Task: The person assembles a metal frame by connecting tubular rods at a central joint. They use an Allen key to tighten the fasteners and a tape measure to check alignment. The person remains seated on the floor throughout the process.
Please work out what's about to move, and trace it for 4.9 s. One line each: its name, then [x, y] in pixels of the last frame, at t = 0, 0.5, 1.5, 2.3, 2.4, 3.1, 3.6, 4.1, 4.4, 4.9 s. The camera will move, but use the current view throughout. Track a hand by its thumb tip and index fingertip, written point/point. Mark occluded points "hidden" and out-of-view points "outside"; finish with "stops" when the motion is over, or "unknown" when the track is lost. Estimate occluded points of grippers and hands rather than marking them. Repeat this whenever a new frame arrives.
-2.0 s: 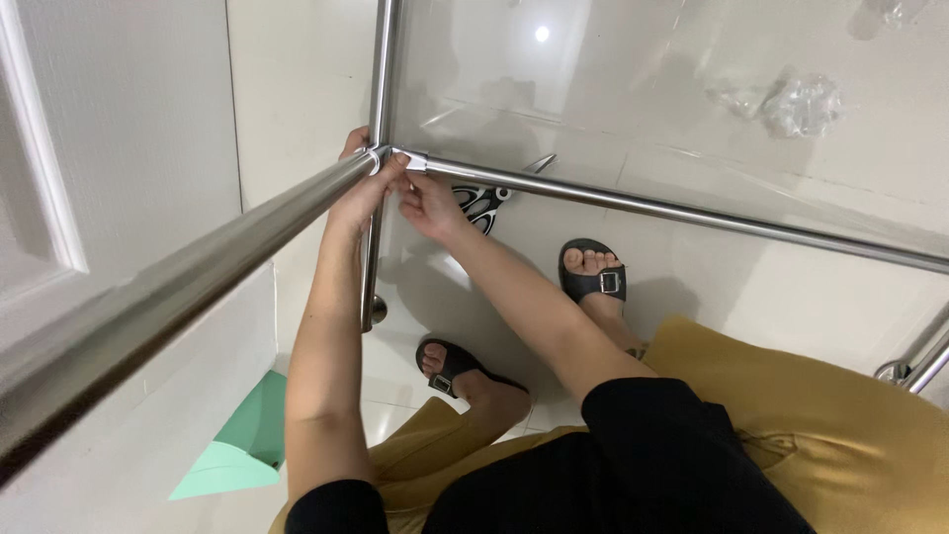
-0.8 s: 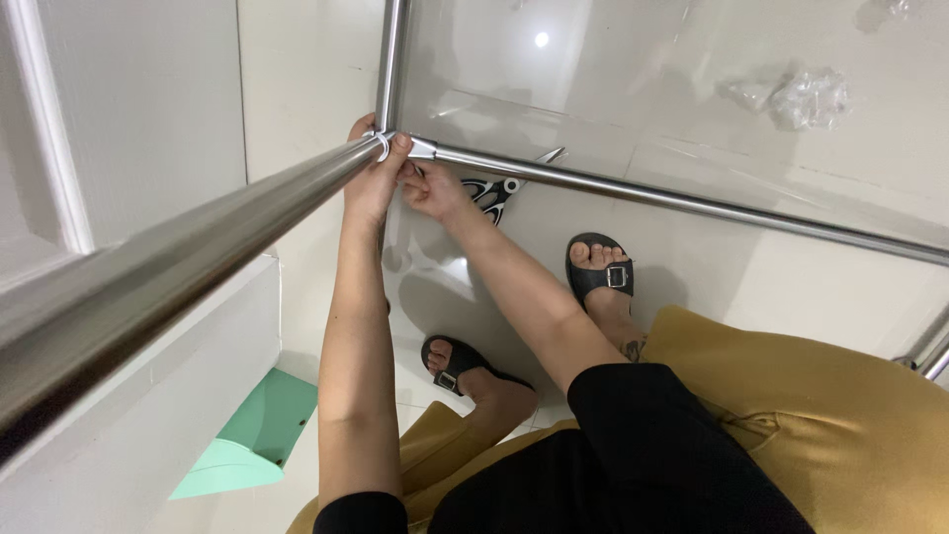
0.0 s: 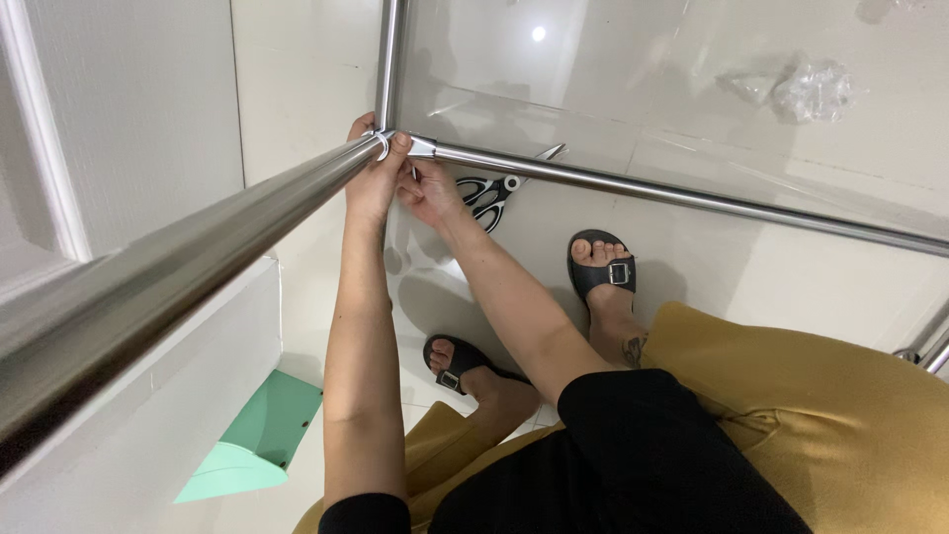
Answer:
small silver Allen key: [414, 172] [417, 171] [413, 165] hidden hidden [411, 167] [421, 165] [431, 162] [422, 162] [431, 166]
right hand: [408, 150]/[408, 162] [411, 147]/[409, 169] [415, 148]/[414, 167] [408, 151]/[406, 162] [406, 156]/[411, 167] [416, 146]/[406, 153] [408, 156]/[411, 169] [414, 155]/[421, 177] [421, 144]/[432, 170] [416, 164]/[405, 158]

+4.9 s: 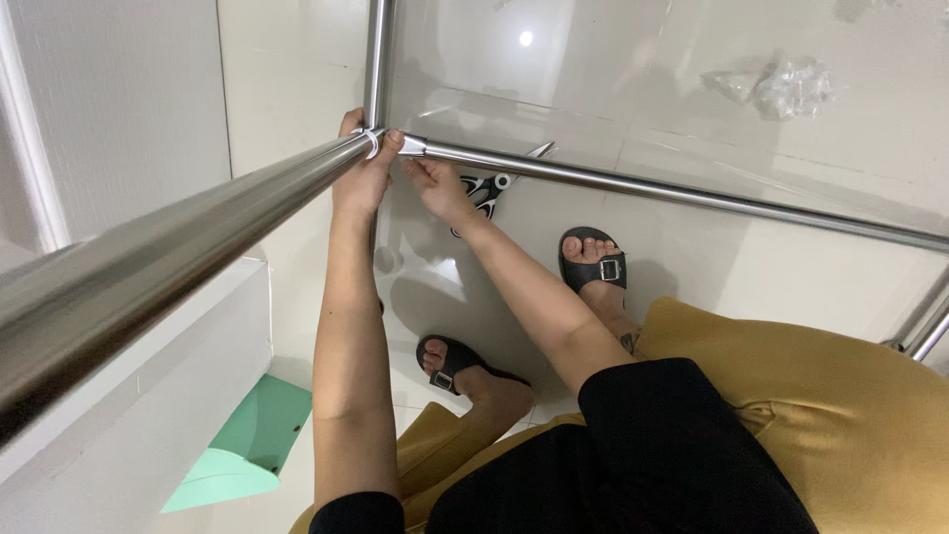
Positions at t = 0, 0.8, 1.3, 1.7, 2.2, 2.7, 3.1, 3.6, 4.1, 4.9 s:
left hand: [404, 130]/[373, 113] [407, 130]/[386, 121] [405, 132]/[383, 121] [405, 136]/[386, 127] [407, 138]/[386, 130] [409, 140]/[390, 128] [411, 144]/[391, 133] [411, 142]/[392, 135] [412, 139]/[392, 129] [411, 137]/[390, 126]
right hand: [408, 164]/[397, 158] [406, 168]/[409, 171] [405, 76]/[410, 113] [384, 106]/[408, 164] [394, 113]/[421, 172] [388, 124]/[396, 153] [405, 135]/[414, 152] [404, 127]/[413, 148] [406, 124]/[416, 147] [406, 111]/[429, 153]

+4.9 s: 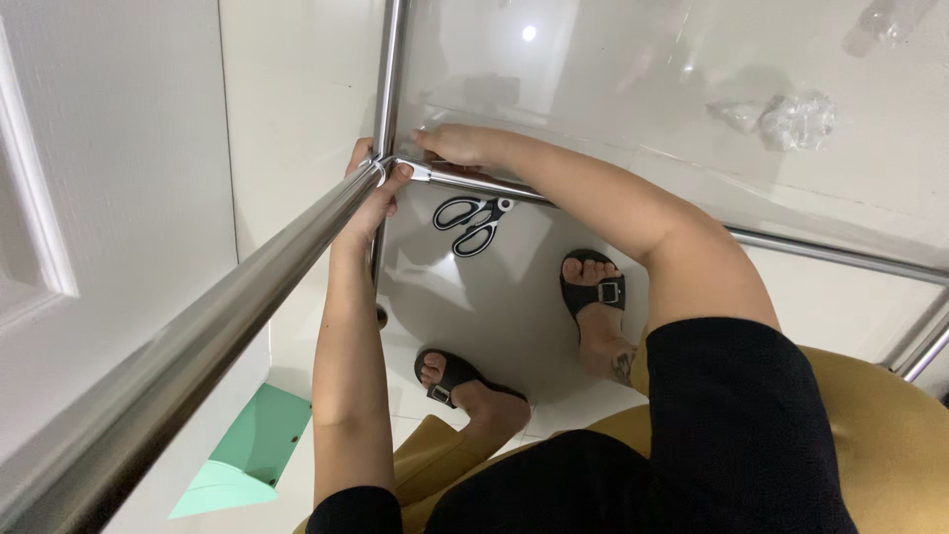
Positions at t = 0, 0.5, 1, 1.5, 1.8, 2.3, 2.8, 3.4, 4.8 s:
left hand: [414, 163]/[393, 151] [405, 194]/[393, 154] [407, 187]/[390, 146] [402, 180]/[385, 151] [397, 181]/[386, 154] [399, 181]/[386, 154] [400, 186]/[386, 155] [395, 173]/[384, 140] [404, 187]/[389, 153]
right hand: [408, 132]/[430, 172] [435, 190]/[425, 175] [398, 144]/[414, 160] [390, 151]/[424, 178] [386, 157]/[426, 187] [408, 169]/[425, 184] [439, 178]/[441, 169] [433, 160]/[422, 148] [444, 168]/[428, 156]

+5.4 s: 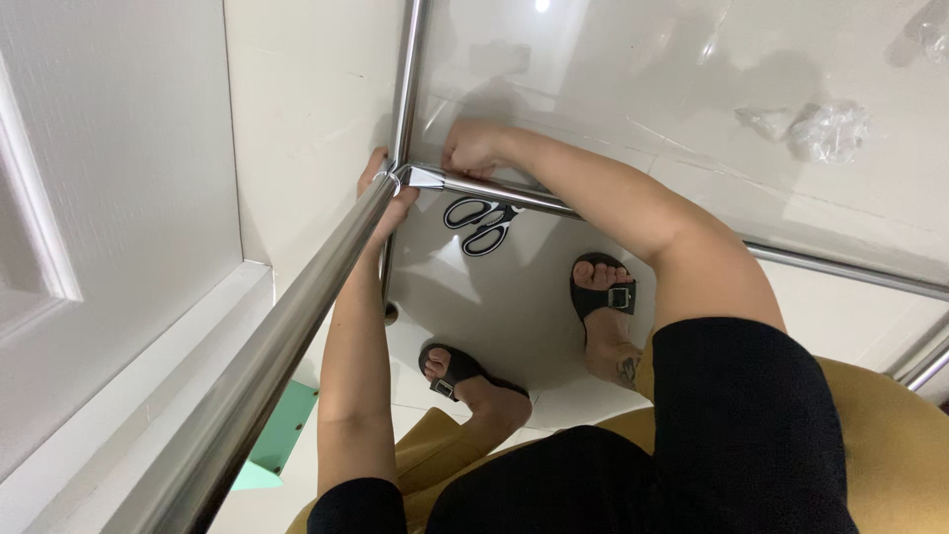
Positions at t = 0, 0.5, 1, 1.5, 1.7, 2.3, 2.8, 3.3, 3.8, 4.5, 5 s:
small silver Allen key: hidden [451, 105] [477, 92] [498, 153] [477, 164] [389, 223] [387, 157] [401, 151] [394, 157] stops
left hand: [412, 186]/[402, 155] [413, 188]/[403, 160] [407, 179]/[393, 158] [375, 233]/[356, 217] [363, 239]/[349, 227] [364, 208]/[380, 208] [375, 161]/[373, 157] [392, 153]/[392, 154] [384, 159]/[383, 163] stops
right hand: [451, 168]/[447, 176] [478, 114]/[479, 124] [495, 109]/[494, 115] [534, 170]/[521, 155] [510, 182]/[498, 165] [404, 226]/[407, 222] [412, 184]/[393, 147] [409, 179]/[398, 145] [411, 182]/[403, 144] stops

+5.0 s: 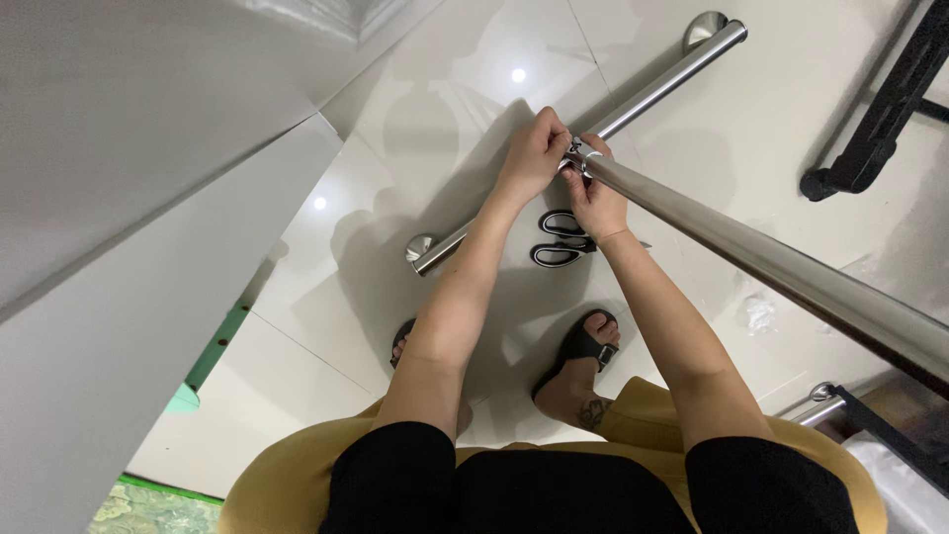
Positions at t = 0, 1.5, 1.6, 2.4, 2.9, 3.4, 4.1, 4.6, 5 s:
right hand: [561, 169]/[584, 136] [563, 170]/[583, 138] [562, 170]/[582, 137] [565, 167]/[582, 135] [579, 176]/[588, 139] [585, 166]/[575, 143] [581, 141]/[577, 128] [577, 137]/[576, 133] [571, 144]/[570, 133]

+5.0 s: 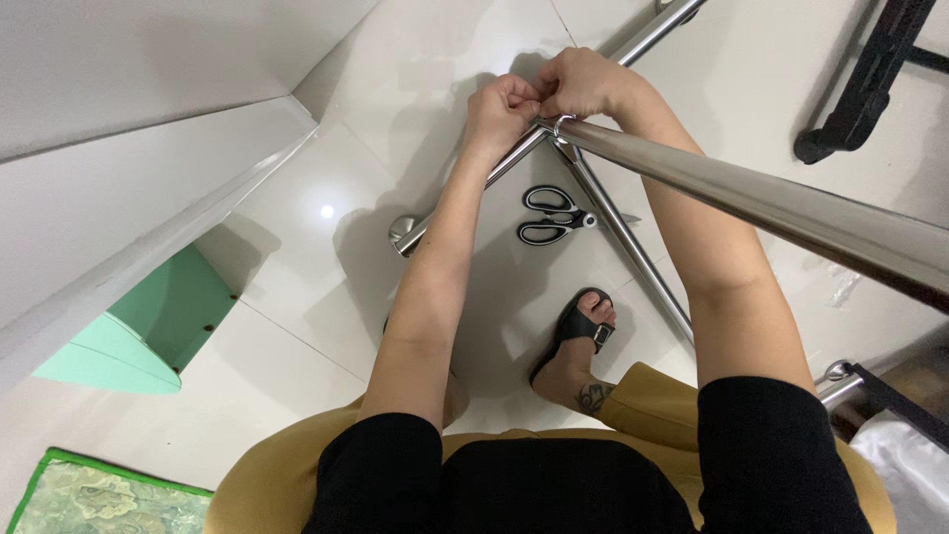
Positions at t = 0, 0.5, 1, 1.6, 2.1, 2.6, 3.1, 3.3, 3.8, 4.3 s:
left hand: [535, 102]/[534, 95] [532, 109]/[521, 115] [533, 108]/[524, 113] [515, 117]/[525, 113] [520, 114]/[524, 109] [551, 86]/[539, 107] [555, 74]/[532, 117] [548, 75]/[526, 115] [556, 83]/[535, 115] [555, 86]/[539, 110]
right hand: [544, 114]/[544, 103] [547, 111]/[544, 99] [547, 104]/[540, 99] [547, 144]/[552, 109] [547, 143]/[560, 113] [552, 134]/[559, 108] [542, 135]/[557, 108] stops

